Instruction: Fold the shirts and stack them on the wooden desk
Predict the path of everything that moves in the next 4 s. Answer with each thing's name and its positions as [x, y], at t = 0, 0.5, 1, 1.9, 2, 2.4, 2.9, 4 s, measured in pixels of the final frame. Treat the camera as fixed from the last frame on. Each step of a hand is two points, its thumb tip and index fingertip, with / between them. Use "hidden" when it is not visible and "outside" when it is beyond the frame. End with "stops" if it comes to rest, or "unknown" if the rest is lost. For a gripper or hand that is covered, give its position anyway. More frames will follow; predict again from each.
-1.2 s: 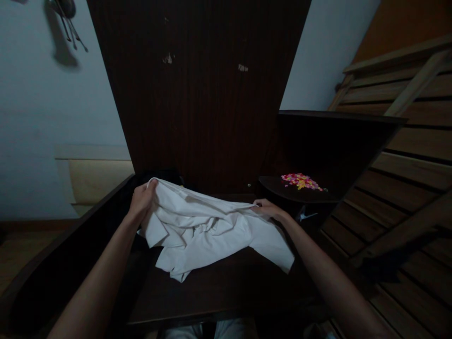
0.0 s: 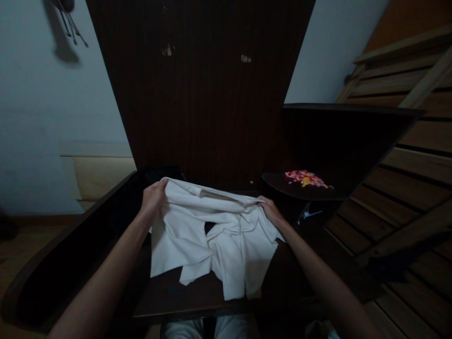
white T-shirt: [220, 233] [213, 223] [211, 230] [215, 234] stops
left hand: [168, 178]/[168, 185] [124, 152]/[133, 158] [168, 177]/[160, 185] [201, 199]/[198, 196] [206, 205]/[200, 203] [209, 211]/[204, 202] unknown
right hand: [258, 204]/[256, 205] [253, 168]/[251, 178] [252, 190]/[256, 197] [236, 197]/[233, 196] [231, 199]/[228, 198] [227, 208]/[229, 197] [231, 197]/[228, 196] [274, 224]/[282, 229]

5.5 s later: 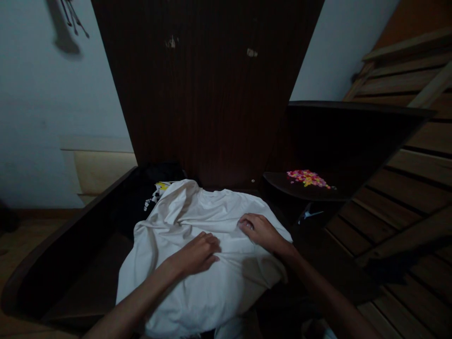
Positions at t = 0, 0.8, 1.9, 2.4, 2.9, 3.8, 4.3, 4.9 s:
left hand: [217, 261]/[219, 258] [214, 223]/[207, 205] [226, 230]/[218, 215] [211, 204]/[205, 196] [216, 201]/[213, 196] [220, 204]/[219, 199] [177, 191]/[180, 188] [176, 176]/[174, 177]
right hand: [242, 225]/[238, 226] [232, 214]/[237, 201] [229, 217]/[233, 203] [231, 204]/[234, 197] [234, 200]/[233, 191] [233, 200]/[235, 193] [212, 207]/[209, 200] [176, 335]/[165, 311]

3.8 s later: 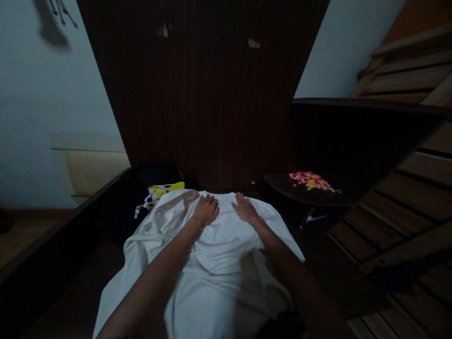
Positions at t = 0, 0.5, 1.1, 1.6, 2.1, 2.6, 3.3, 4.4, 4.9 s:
left hand: [219, 209]/[218, 203] [172, 195]/[176, 191] [171, 178]/[170, 180] [219, 228]/[215, 219] [218, 231]/[214, 227] [215, 252]/[214, 237] [213, 265]/[214, 238] [169, 183]/[162, 182] [168, 186]/[171, 175]
right hand: [232, 203]/[235, 195] [210, 212]/[207, 204] outside/[155, 334] [205, 300]/[209, 301] [237, 271]/[234, 263] [274, 327]/[250, 255] [251, 252]/[246, 228] [162, 226]/[163, 206] [178, 192]/[164, 202]

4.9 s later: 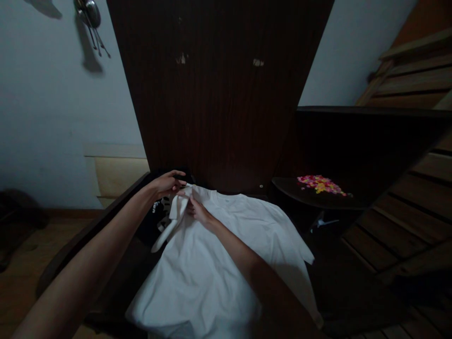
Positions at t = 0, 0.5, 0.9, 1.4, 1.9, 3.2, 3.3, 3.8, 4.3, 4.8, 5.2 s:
left hand: [183, 187]/[185, 178] [188, 194]/[197, 186] [191, 197]/[194, 187] [191, 197]/[192, 188] [190, 196]/[191, 183] [192, 187]/[189, 182] [193, 187]/[188, 181] [195, 186]/[188, 179] [196, 187]/[189, 181] [193, 185]/[189, 181] [192, 185]/[189, 181]
right hand: [191, 193]/[178, 202] [185, 195]/[181, 202] [191, 204]/[196, 201] [202, 206]/[203, 206] [216, 205]/[219, 203] [220, 212]/[225, 205] [220, 212]/[224, 204] [165, 238]/[172, 239] [173, 251]/[176, 235] [167, 242]/[166, 237] [164, 247]/[162, 243]

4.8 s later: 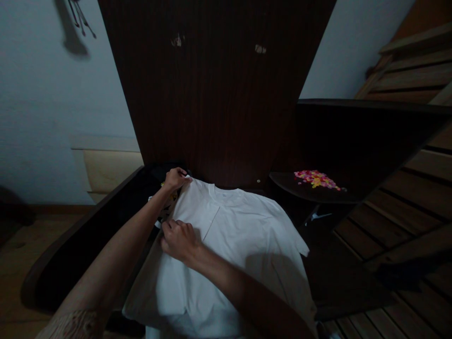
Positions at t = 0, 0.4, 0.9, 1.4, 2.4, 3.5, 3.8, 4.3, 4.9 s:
left hand: [190, 180]/[186, 176] [189, 180]/[185, 176] [189, 180]/[186, 177] [188, 179]/[185, 178] [237, 220]/[236, 212] [234, 224]/[235, 215] [233, 221]/[236, 217] [250, 213]/[249, 210] [238, 203]/[238, 201]
right hand: [165, 238]/[163, 233] [161, 243]/[158, 239] [156, 244]/[157, 243] [158, 247]/[158, 243] [256, 271]/[251, 252] [276, 222]/[275, 213] [256, 237]/[259, 228] [263, 223]/[266, 213] [265, 248]/[259, 237]

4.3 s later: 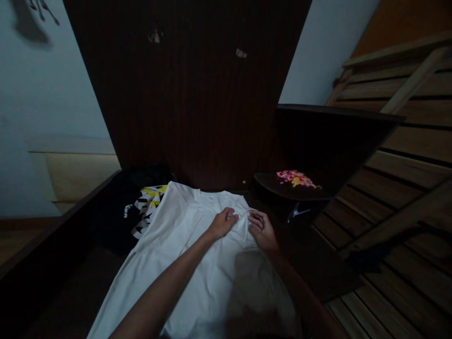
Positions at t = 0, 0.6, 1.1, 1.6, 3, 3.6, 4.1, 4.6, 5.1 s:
left hand: [237, 215]/[236, 212] [225, 205]/[225, 204] [230, 219]/[228, 208] [226, 219]/[228, 217] [156, 186]/[154, 178] [198, 208]/[194, 202] [197, 209]/[193, 199] [201, 205]/[201, 200] [204, 206]/[203, 199]
right hand: [249, 224]/[252, 214] [252, 249]/[245, 239] [282, 249]/[273, 241] [246, 210]/[236, 207] [241, 204]/[240, 203] [247, 202]/[246, 201] [257, 201]/[251, 200] [231, 198]/[228, 195] [230, 203]/[225, 199]

